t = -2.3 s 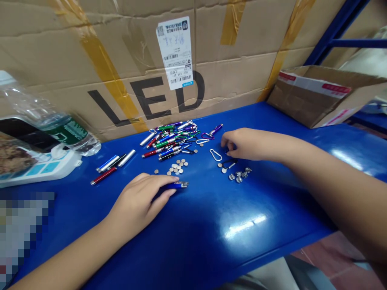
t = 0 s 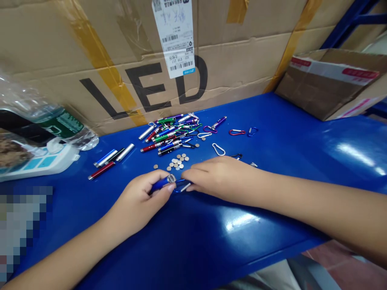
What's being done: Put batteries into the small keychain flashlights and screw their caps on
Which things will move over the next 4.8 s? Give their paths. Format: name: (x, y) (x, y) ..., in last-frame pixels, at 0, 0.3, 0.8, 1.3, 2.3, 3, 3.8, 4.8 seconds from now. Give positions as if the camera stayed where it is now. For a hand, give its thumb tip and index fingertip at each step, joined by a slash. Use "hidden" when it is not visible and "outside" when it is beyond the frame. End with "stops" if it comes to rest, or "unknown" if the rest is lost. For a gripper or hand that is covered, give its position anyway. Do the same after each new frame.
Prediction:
blue keychain flashlight: (161, 183) (168, 188) (171, 182) (168, 181) (172, 184) (169, 159) hidden hidden
silver flashlight end cap: (171, 178) (178, 183) (183, 178) (179, 173) (184, 175) (182, 154) hidden hidden
blue carabiner clip: (182, 186) (186, 194) (189, 172) (186, 174) (187, 172) (191, 159) hidden hidden
silver keychain flashlight: (125, 152) (125, 152) (125, 152) (125, 152) (125, 152) (125, 152) (125, 152) (183, 180)
left hand: (174, 182)/(171, 189) (178, 186)/(176, 195) (173, 185)/(178, 181) (173, 181)/(172, 180) (176, 186)/(176, 182) (176, 160)/(174, 158) (115, 153)/(113, 154) (182, 186)/(187, 182)
right hand: (187, 189)/(188, 186) (188, 196)/(192, 185) (191, 177)/(195, 174) (188, 179)/(194, 178) (188, 177)/(195, 176) (189, 166)/(194, 167) (202, 158)/(204, 159) (193, 163)/(190, 162)

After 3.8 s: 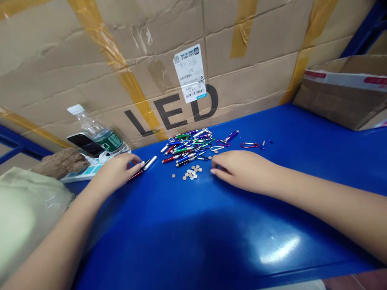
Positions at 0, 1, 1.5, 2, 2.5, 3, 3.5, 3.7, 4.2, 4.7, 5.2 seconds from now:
silver keychain flashlight: (149, 164) (195, 187) (197, 192) (195, 194) (195, 197) (195, 198) (195, 196) (188, 195) (183, 195) (189, 197) (195, 197)
silver button battery: hidden hidden (209, 171) (196, 192) hidden hidden hidden hidden hidden hidden hidden
silver button battery: hidden hidden (203, 173) (203, 173) (203, 173) (202, 175) (199, 196) hidden hidden hidden hidden
silver button battery: hidden hidden hidden hidden hidden hidden hidden (193, 177) (200, 182) (203, 183) (196, 194)
left hand: (143, 163)/(141, 164) (194, 193)/(199, 189) (195, 196)/(200, 193) (194, 197)/(199, 192) (193, 197)/(199, 194) (194, 198)/(200, 194) (192, 197)/(198, 194) (189, 195)/(194, 191) (187, 193)/(191, 189) (190, 196)/(194, 193) (192, 198)/(197, 195)
right hand: (213, 169)/(216, 170) (206, 174)/(203, 173) (210, 171)/(209, 173) (201, 194)/(194, 192) (208, 176)/(204, 172) (203, 178)/(201, 177) (198, 199)/(191, 192) (198, 182)/(191, 178) (202, 183)/(199, 182) (206, 182)/(202, 184) (195, 193)/(198, 195)

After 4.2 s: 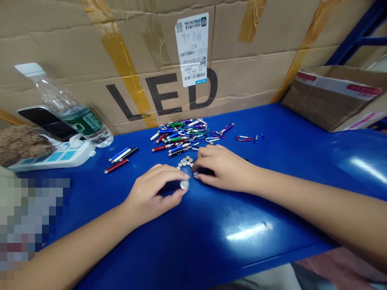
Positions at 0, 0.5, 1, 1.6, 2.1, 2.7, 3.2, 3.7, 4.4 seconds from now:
silver keychain flashlight: (183, 185) (187, 188) (193, 188) stops
silver button battery: (195, 172) (198, 174) (197, 184) (196, 187) (195, 187) hidden hidden hidden hidden
silver button battery: hidden hidden (192, 164) (192, 164) (192, 164) (198, 179) (194, 185) stops
silver flashlight end cap: hidden hidden hidden hidden hidden hidden hidden (244, 173) (201, 184)
left hand: (185, 184)/(190, 180) (187, 187)/(192, 184) (189, 189)/(194, 186) (190, 189)/(195, 186) (190, 188)/(195, 186) (190, 188)/(194, 184) (189, 187)/(193, 184) (189, 188)/(193, 184) (189, 189)/(195, 186)
right hand: (198, 174)/(194, 173) (201, 173)/(197, 175) (197, 184)/(198, 186) (197, 164)/(193, 162) (194, 168)/(195, 163) (201, 180)/(195, 179) (234, 160)/(231, 157) (245, 176)/(244, 175) (204, 184)/(204, 187)

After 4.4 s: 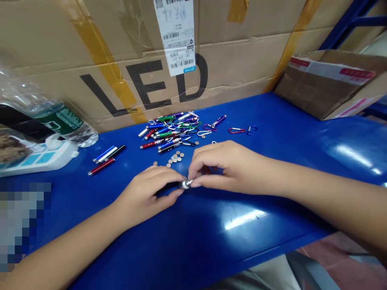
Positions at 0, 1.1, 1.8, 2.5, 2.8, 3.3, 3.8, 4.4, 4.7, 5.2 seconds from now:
silver keychain flashlight: (183, 185) (181, 182) (181, 175) (180, 181) (181, 177) (182, 175) (179, 176) (183, 177) (176, 165) (164, 160)
silver flashlight end cap: (189, 183) (191, 182) (190, 172) (188, 181) (189, 176) (189, 174) (187, 174) (191, 177) (179, 158) (161, 146)
left hand: (179, 187)/(186, 184) (174, 186)/(185, 179) (177, 177)/(185, 171) (177, 182)/(183, 175) (178, 180)/(183, 175) (170, 178)/(179, 174) (177, 179)/(180, 174) (174, 180)/(181, 174) (176, 168)/(179, 165) (170, 163)/(170, 153)
right hand: (193, 182)/(193, 185) (188, 184)/(202, 189) (193, 176)/(197, 172) (193, 180)/(201, 182) (191, 179)/(203, 187) (189, 170)/(197, 191) (188, 176)/(199, 185) (189, 171)/(197, 192) (211, 141)/(218, 141) (220, 144)/(224, 147)

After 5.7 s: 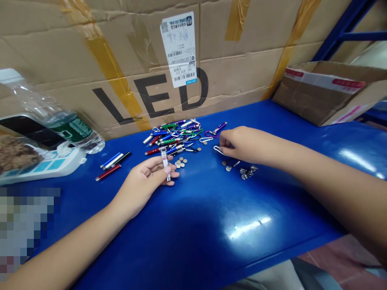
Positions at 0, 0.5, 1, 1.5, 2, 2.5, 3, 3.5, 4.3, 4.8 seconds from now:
silver keychain flashlight: (166, 164) (167, 166) (166, 174) (171, 179) (173, 184) (179, 181) (181, 184) (182, 184) (170, 179) (173, 180)
silver flashlight end cap: (163, 151) (165, 153) (166, 170) (174, 175) (176, 180) (182, 178) (184, 182) (184, 182) (175, 173) (178, 175)
silver carabiner clip: (219, 150) (208, 163) (195, 171) (189, 181) (188, 188) (181, 179) (183, 182) (183, 184) (186, 180) (190, 173)
left hand: (173, 166)/(172, 158) (174, 167)/(176, 159) (173, 179)/(178, 178) (182, 177)/(178, 189) (184, 181)/(180, 194) (183, 185)/(186, 191) (184, 187)/(184, 197) (184, 187)/(188, 195) (182, 177)/(179, 186) (183, 179)/(183, 187)
right hand: (221, 148)/(224, 150) (211, 158)/(200, 162) (194, 171)/(200, 180) (188, 188)/(195, 180) (188, 194)/(200, 191) (186, 172)/(199, 192) (187, 174)/(204, 193) (186, 185)/(206, 196) (189, 182)/(197, 184) (195, 177)/(197, 169)

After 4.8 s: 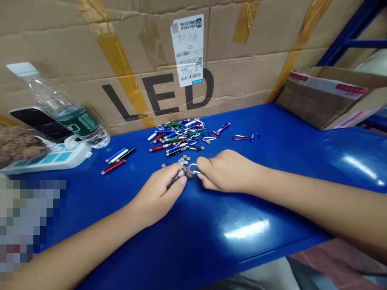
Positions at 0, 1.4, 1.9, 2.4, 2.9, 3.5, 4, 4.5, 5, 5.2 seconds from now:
silver keychain flashlight: (178, 175) (174, 134) hidden hidden hidden hidden hidden hidden hidden hidden
red keychain flashlight: (114, 167) (114, 167) (114, 167) (164, 158) (193, 169) (192, 169) (193, 170) (191, 170) (189, 166) (177, 153)
silver carabiner clip: (195, 169) (212, 138) hidden hidden hidden hidden hidden hidden hidden hidden
left hand: (188, 175)/(187, 183) (179, 135)/(178, 134) (118, 152)/(114, 156) (164, 162)/(162, 158) (194, 176)/(196, 173) (193, 176)/(195, 173) (195, 176)/(196, 173) (192, 174)/(195, 172) (191, 169)/(193, 167) (182, 160)/(182, 157)
right hand: (199, 174)/(201, 166) (212, 142)/(215, 139) (227, 151)/(226, 149) (200, 170)/(189, 157) (205, 163)/(204, 161) (205, 165)/(200, 165) (205, 170)/(198, 168) (205, 171)/(202, 173) (211, 153)/(207, 152) (202, 165)/(194, 158)

